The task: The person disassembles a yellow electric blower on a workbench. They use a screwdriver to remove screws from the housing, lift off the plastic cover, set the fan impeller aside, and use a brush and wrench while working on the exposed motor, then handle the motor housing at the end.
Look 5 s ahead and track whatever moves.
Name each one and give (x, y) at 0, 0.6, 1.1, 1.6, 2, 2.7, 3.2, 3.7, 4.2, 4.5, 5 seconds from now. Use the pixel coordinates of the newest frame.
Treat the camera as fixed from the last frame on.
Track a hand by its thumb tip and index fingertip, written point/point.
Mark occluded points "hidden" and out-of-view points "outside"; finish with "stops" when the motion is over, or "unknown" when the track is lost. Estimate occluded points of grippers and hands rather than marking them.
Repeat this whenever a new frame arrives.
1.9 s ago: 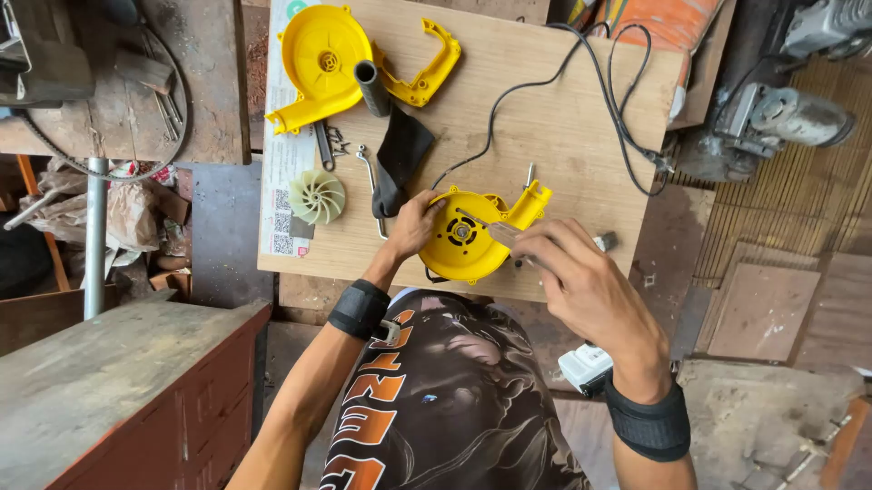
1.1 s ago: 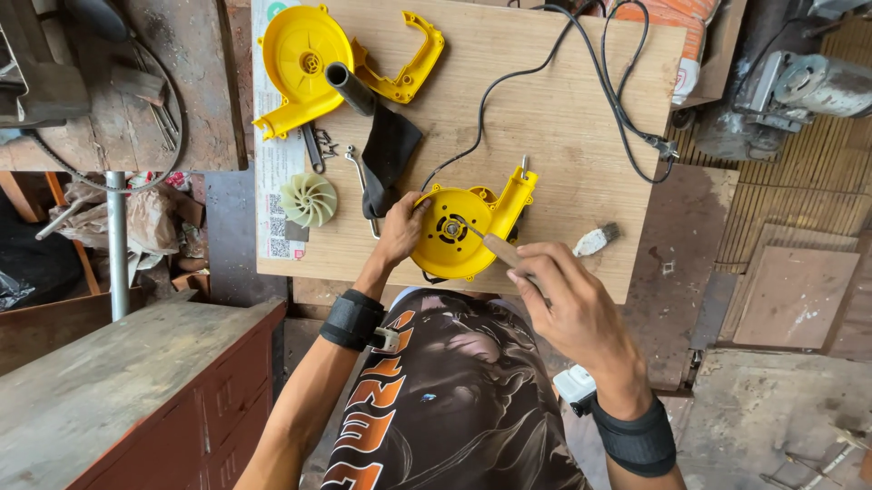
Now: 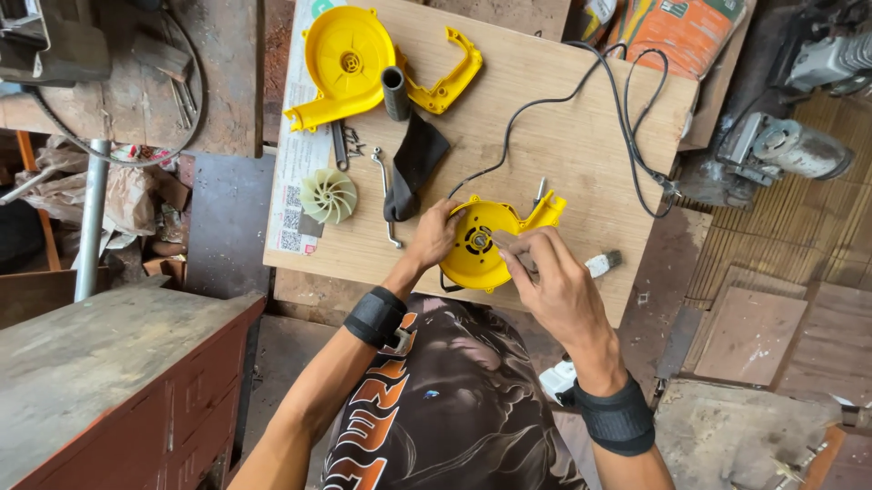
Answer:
wooden-handled screwdriver: (505, 242) (500, 246) (504, 243) (504, 248) (551, 257) (518, 250) (478, 238) (476, 241) (502, 243) (564, 268) (584, 264)
left hand: (463, 211)/(464, 206) (472, 210)/(467, 209) (469, 208)/(467, 206) (470, 206)/(466, 203) (465, 204)/(459, 199) (466, 202)/(461, 197) (465, 199)/(462, 195) (452, 222)/(459, 189) (435, 234)/(437, 202) (466, 250)/(464, 199) (504, 251)/(501, 219)
right hand: (505, 257)/(516, 248) (502, 259)/(511, 240) (503, 251)/(514, 238) (505, 256)/(515, 247) (558, 270)/(579, 254) (526, 261)/(547, 242) (476, 247)/(486, 231) (487, 254)/(462, 208) (489, 253)/(505, 224) (578, 282)/(608, 271) (594, 279)/(618, 272)

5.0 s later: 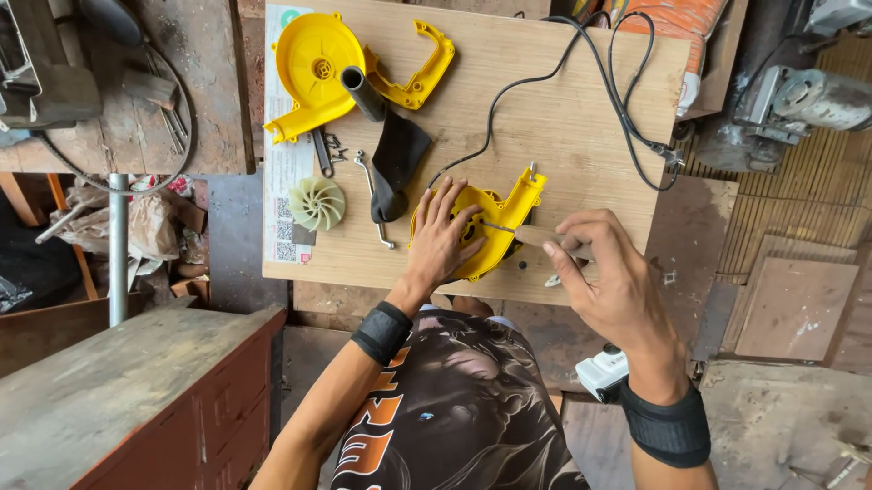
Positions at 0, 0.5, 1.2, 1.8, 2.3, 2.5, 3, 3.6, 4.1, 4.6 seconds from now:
yellow blower motor housing with black cord: (470, 229) (471, 228) (471, 228) (469, 223) (471, 227) (471, 229) (474, 226) (465, 234) (458, 234) (450, 237)
wooden-handled screwdriver: (537, 237) (524, 231) (503, 240) (503, 236) (514, 237) (485, 250) (500, 253) (472, 282) (473, 275) (490, 256)
right hand: (549, 251)/(569, 241) (531, 241)/(538, 233) (508, 256)/(499, 243) (507, 236)/(508, 261) (511, 225)/(500, 224) (471, 256)/(465, 226) (551, 261)/(503, 245) (490, 289)/(467, 280) (482, 281)/(492, 264) (504, 227)/(530, 228)

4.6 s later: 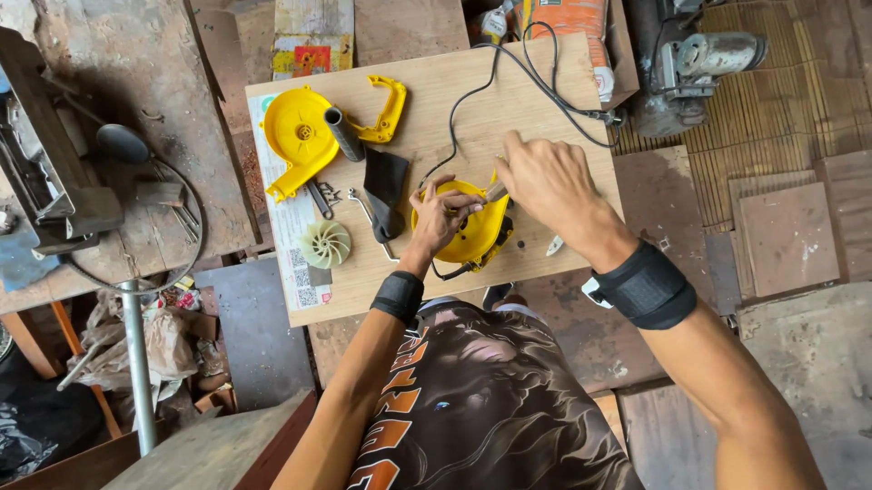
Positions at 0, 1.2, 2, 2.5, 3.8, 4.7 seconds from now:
right hand: (499, 163)/(519, 158) (488, 191)/(507, 156) (522, 208)/(491, 195) (521, 207)/(481, 182) (491, 212)/(482, 160) (491, 188)/(510, 138)

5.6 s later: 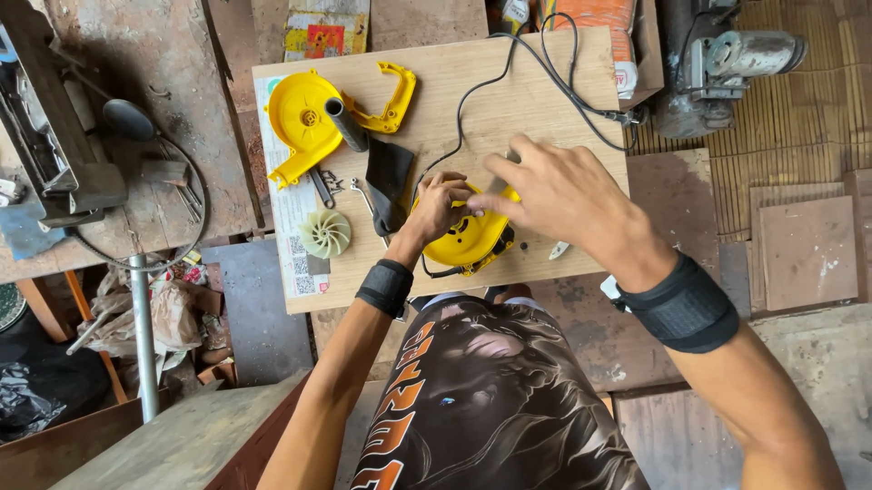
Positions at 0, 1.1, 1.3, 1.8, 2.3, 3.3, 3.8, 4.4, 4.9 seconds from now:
wooden-handled screwdriver: (501, 177) (478, 156) (469, 149) (497, 172) (498, 176) (441, 213) (434, 221) (433, 220) (421, 224)
left hand: (481, 216)/(480, 206) (484, 216)/(468, 197) (485, 216)/(469, 200) (474, 213)/(480, 204) (464, 219)/(478, 190) (437, 225)/(422, 190) (436, 225)/(424, 190) (434, 226)/(422, 189) (433, 234)/(445, 220)
right hand: (485, 204)/(497, 164) (470, 199)/(486, 159) (466, 166)/(511, 99) (486, 184)/(500, 159) (508, 161)/(522, 146) (448, 211)/(457, 200) (431, 217)/(433, 197) (433, 225)/(434, 204) (398, 240)/(399, 186)

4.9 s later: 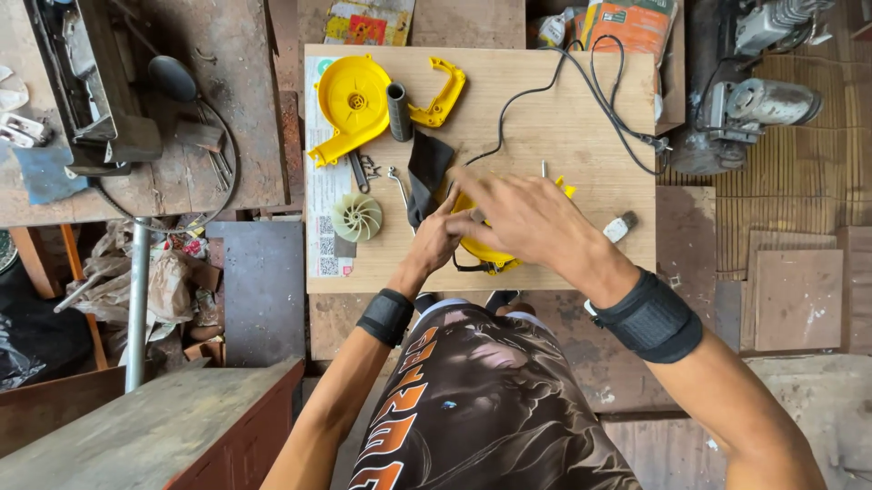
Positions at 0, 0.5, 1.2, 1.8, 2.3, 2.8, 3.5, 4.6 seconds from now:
left hand: (461, 230)/(475, 217) (475, 220)/(470, 205) (484, 221)/(470, 201) (472, 220)/(482, 213) stops
right hand: (453, 225)/(462, 172) (508, 218)/(494, 210) (493, 215)/(481, 195) (515, 230)/(487, 201) (507, 223)/(483, 196) (474, 215)/(488, 191) (474, 210)/(501, 193) (514, 229)/(489, 206)

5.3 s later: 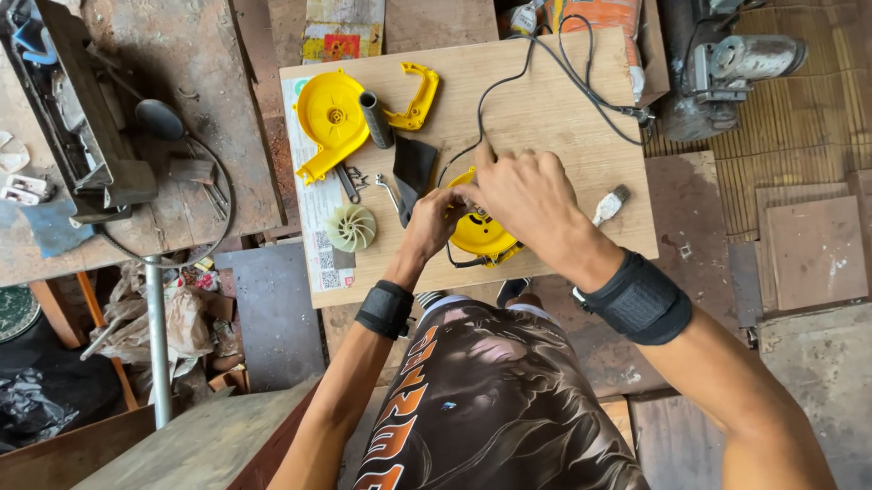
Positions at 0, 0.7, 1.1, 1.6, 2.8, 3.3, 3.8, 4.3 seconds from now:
wooden-handled screwdriver: (484, 161) (474, 195) (475, 193) (462, 198) (453, 200) (482, 204) (564, 153) (682, 269)
left hand: (468, 211)/(462, 200) (476, 216)/(473, 200) (479, 215)/(469, 202) (465, 215)/(464, 202) (443, 217)/(446, 200) (445, 218)/(448, 199) (454, 215)/(442, 210) (460, 208)/(437, 192)
right hand: (465, 193)/(494, 161) (495, 207)/(469, 182) (484, 203)/(477, 185) (486, 207)/(453, 195) (444, 214)/(426, 175) (506, 200)/(484, 196) (571, 164)/(580, 121) (587, 198)/(585, 191)

